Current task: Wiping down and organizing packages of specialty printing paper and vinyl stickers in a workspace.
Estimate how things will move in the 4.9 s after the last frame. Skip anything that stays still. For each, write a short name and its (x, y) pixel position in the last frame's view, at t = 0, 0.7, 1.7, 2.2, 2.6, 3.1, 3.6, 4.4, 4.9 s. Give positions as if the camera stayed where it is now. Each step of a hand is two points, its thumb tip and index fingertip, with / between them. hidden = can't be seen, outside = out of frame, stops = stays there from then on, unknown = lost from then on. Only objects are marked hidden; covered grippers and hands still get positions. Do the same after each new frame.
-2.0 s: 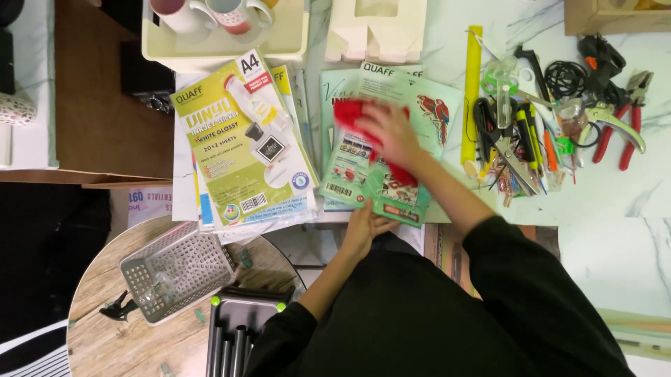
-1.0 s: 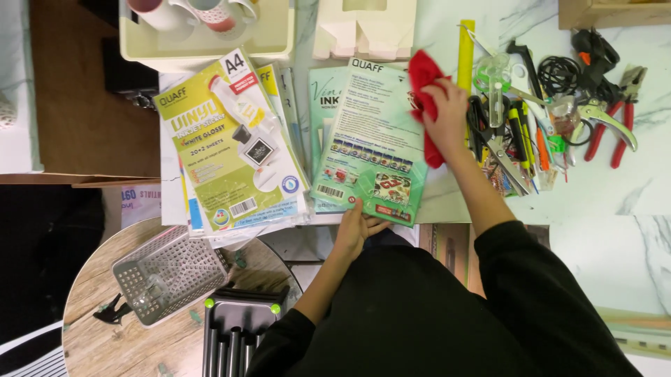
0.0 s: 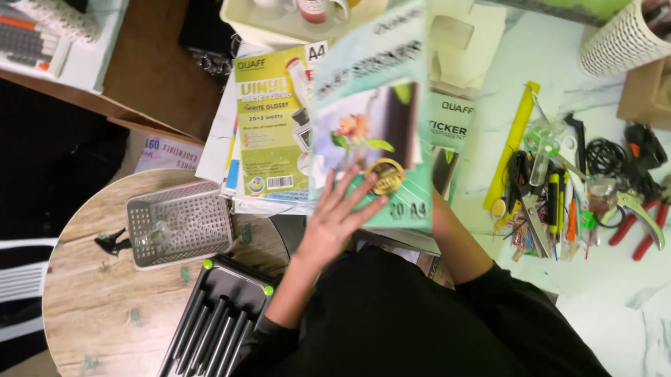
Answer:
red cloth: (435, 183) (388, 203) (382, 115) (435, 133) (446, 131) (433, 223) (501, 204) (405, 207) (442, 102)
teal vinyl inkjet sticker pack: (371, 120) (289, 127) stops
teal vinyl inkjet sticker pack: (446, 147) (446, 147) (446, 147) (446, 147) (446, 147) (446, 147) (465, 181) (433, 178) (420, 177)
blue glitter laminating film pack: hidden hidden hidden hidden hidden hidden hidden (420, 156) (424, 115)
left hand: (357, 211)/(385, 195) (326, 203)/(326, 177) (381, 230)/(384, 206) (384, 235)/(389, 212) (389, 231)/(391, 218) (390, 238)/(397, 206) (399, 231)/(405, 204) (374, 210)/(389, 203) (380, 204)/(385, 196)
right hand: (361, 176)/(354, 153) (394, 210)/(373, 190) (370, 131)/(365, 107) (430, 146)/(430, 122) (438, 144)/(441, 121) (424, 241)/(425, 214) (499, 218)/(514, 194) (397, 224)/(393, 201) (429, 114)/(431, 88)

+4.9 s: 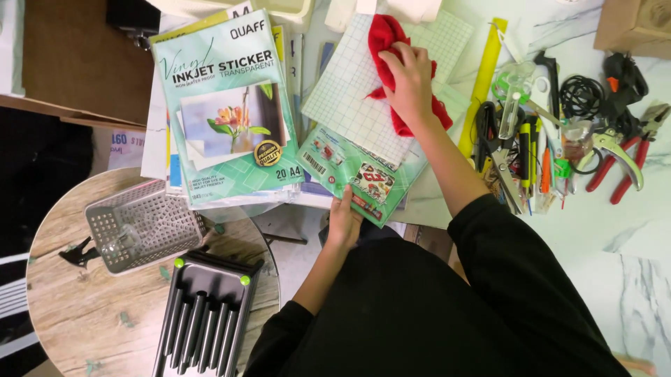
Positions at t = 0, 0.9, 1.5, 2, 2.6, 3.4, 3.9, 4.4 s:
red cloth: (396, 68) (446, 123) (482, 163) (369, 188) (363, 177) (417, 143) (367, 171) (384, 154)
teal vinyl inkjet sticker pack: (362, 173) (395, 125) (406, 117) (413, 133) (417, 132) (408, 132) (281, 108) (251, 117)
blue glitter laminating film pack: (383, 84) (372, 99) (362, 113) stops
left hand: (348, 188)/(353, 178) (363, 223)/(389, 192) (360, 206)/(367, 175) (349, 185)/(359, 172) (343, 180)/(360, 165) (362, 180)/(364, 164) (233, 222)/(238, 190) (261, 202)/(266, 168)
right hand: (385, 83)/(381, 54) (413, 150)/(411, 131) (484, 162)/(503, 141) (362, 195)/(346, 180) (353, 188)/(346, 168) (412, 157)/(414, 136) (373, 179)/(365, 158) (388, 156)/(384, 136)

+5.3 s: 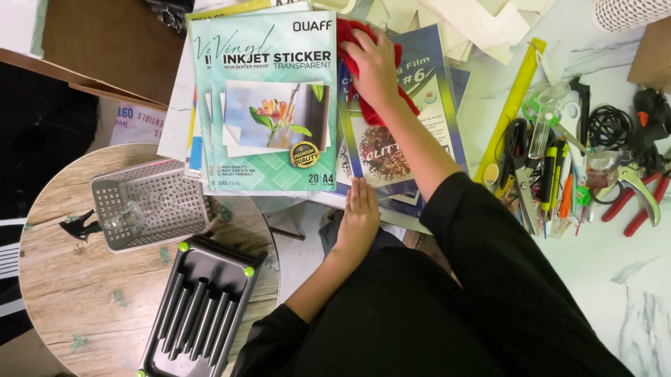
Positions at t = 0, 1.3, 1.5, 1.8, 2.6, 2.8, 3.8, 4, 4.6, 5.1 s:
red cloth: (367, 68) (441, 132) (459, 164) (475, 182) (466, 185) (398, 197) (436, 166) (466, 121) (459, 148) (454, 162)
blue glitter laminating film pack: (398, 113) (398, 113) (408, 114) (413, 123) (445, 128) (428, 146) (424, 142) (418, 145) (409, 143) (429, 111)
left hand: (369, 204)/(364, 183) (388, 218)/(374, 181) (404, 217)/(401, 178) (399, 211)/(405, 177) (388, 173)/(390, 156) (375, 181)/(389, 171) (364, 179)/(390, 170) (365, 179)/(391, 170) (397, 190)/(394, 171) (362, 207)/(389, 157)
right hand: (353, 64)/(344, 43) (430, 144)/(431, 120) (453, 156)/(463, 129) (471, 174)/(469, 158) (464, 191)/(470, 166) (389, 207)/(383, 187) (421, 169)/(428, 151) (456, 122)/(467, 101) (450, 154)/(462, 133) (452, 169)/(462, 147)

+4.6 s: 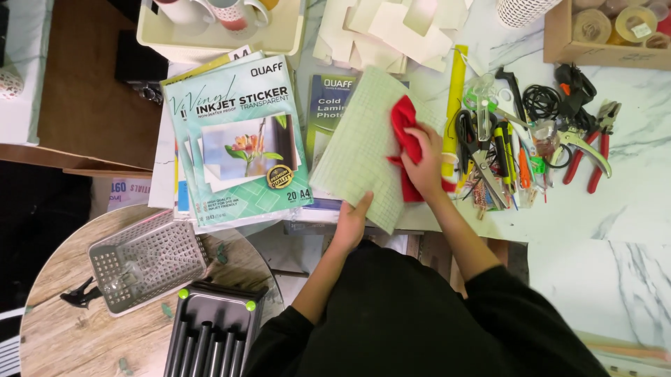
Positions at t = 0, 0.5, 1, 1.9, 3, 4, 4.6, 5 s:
red cloth: (410, 145) (403, 153) (365, 173) (342, 140) (386, 105) (352, 205) (388, 107) (383, 154)
blue glitter laminating film pack: (365, 149) (359, 108) (236, 144) stops
left hand: (366, 194)/(361, 179) (329, 207)/(339, 155) (235, 202)/(257, 171) (348, 251)/(346, 213) (350, 227)/(346, 212) (358, 245)/(351, 230) (357, 237)/(361, 213) (357, 227)/(363, 195)
right hand: (405, 152)/(408, 131) (404, 161)/(405, 139) (366, 177)/(365, 159) (338, 143)/(332, 130) (381, 109)/(383, 89) (336, 218)/(321, 208) (379, 105)/(378, 87) (377, 152)/(376, 136)

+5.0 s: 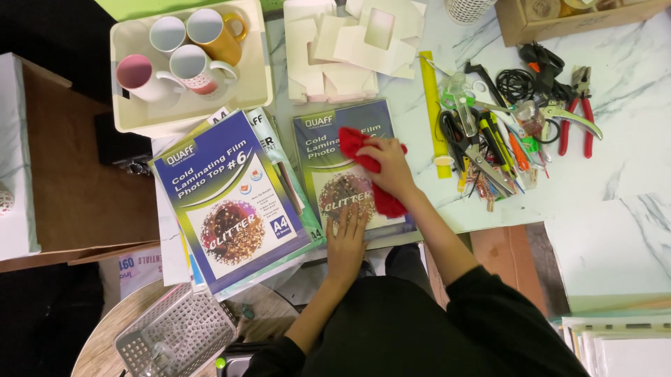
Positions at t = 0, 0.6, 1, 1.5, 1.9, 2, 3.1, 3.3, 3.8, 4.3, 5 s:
red cloth: (372, 168) (452, 162) (392, 157) (398, 170) (356, 175) (361, 165) (418, 119) (390, 155) (398, 159) (352, 180) (408, 208)
blue glitter laminating film pack: (351, 171) (352, 153) (373, 135) (360, 163) (379, 160) (377, 162) (364, 163) (371, 161) (372, 161) (372, 159) (366, 162)
left hand: (367, 243)/(364, 212) (368, 212)/(370, 195) (340, 200)/(356, 189) (340, 208)/(337, 194) (336, 206)/(336, 193) (336, 206)/(336, 194) (335, 206)/(336, 194) (333, 205)/(333, 193) (336, 204)/(336, 192) (332, 202)/(336, 190) (370, 218)/(371, 205)
right hand: (366, 168)/(361, 153) (462, 162)/(469, 147) (436, 170)/(443, 156) (443, 179)/(451, 163) (359, 199)/(344, 176) (361, 191)/(347, 168) (406, 133)/(408, 111) (376, 171)/(376, 148) (393, 177)/(390, 156) (342, 200)/(334, 179) (411, 210)/(419, 185)

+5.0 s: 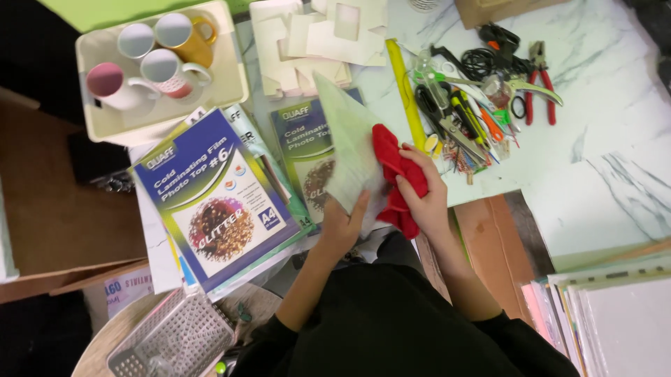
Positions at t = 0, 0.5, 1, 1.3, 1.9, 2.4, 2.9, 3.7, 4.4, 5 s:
red cloth: (396, 178) (353, 182) (307, 186) (336, 154) (327, 173) (313, 145) (350, 128) (374, 203) (414, 169) (435, 156)
blue glitter laminating film pack: (351, 147) (276, 177) (224, 197) (219, 196) stops
blue glitter laminating film pack: (312, 155) (312, 155) (312, 155) (312, 155) (312, 155) (312, 155) (312, 155) (312, 155) (325, 144) (308, 132)
left hand: (360, 192)/(360, 182) (293, 243)/(298, 220) (254, 247)/(268, 219) (293, 246)/(276, 216) (363, 254)/(341, 225) (361, 248)/(340, 219) (358, 251)/(347, 222) (365, 240)/(337, 206) (360, 217)/(355, 192) (297, 187)/(310, 168)
right hand: (399, 180)/(404, 155) (319, 188)/(315, 159) (309, 162)/(305, 145) (344, 137)/(347, 118) (315, 206)/(300, 179) (290, 180)/(276, 153) (335, 157)/(326, 133) (359, 240)/(344, 221) (412, 195)/(409, 164) (431, 178)/(441, 148)

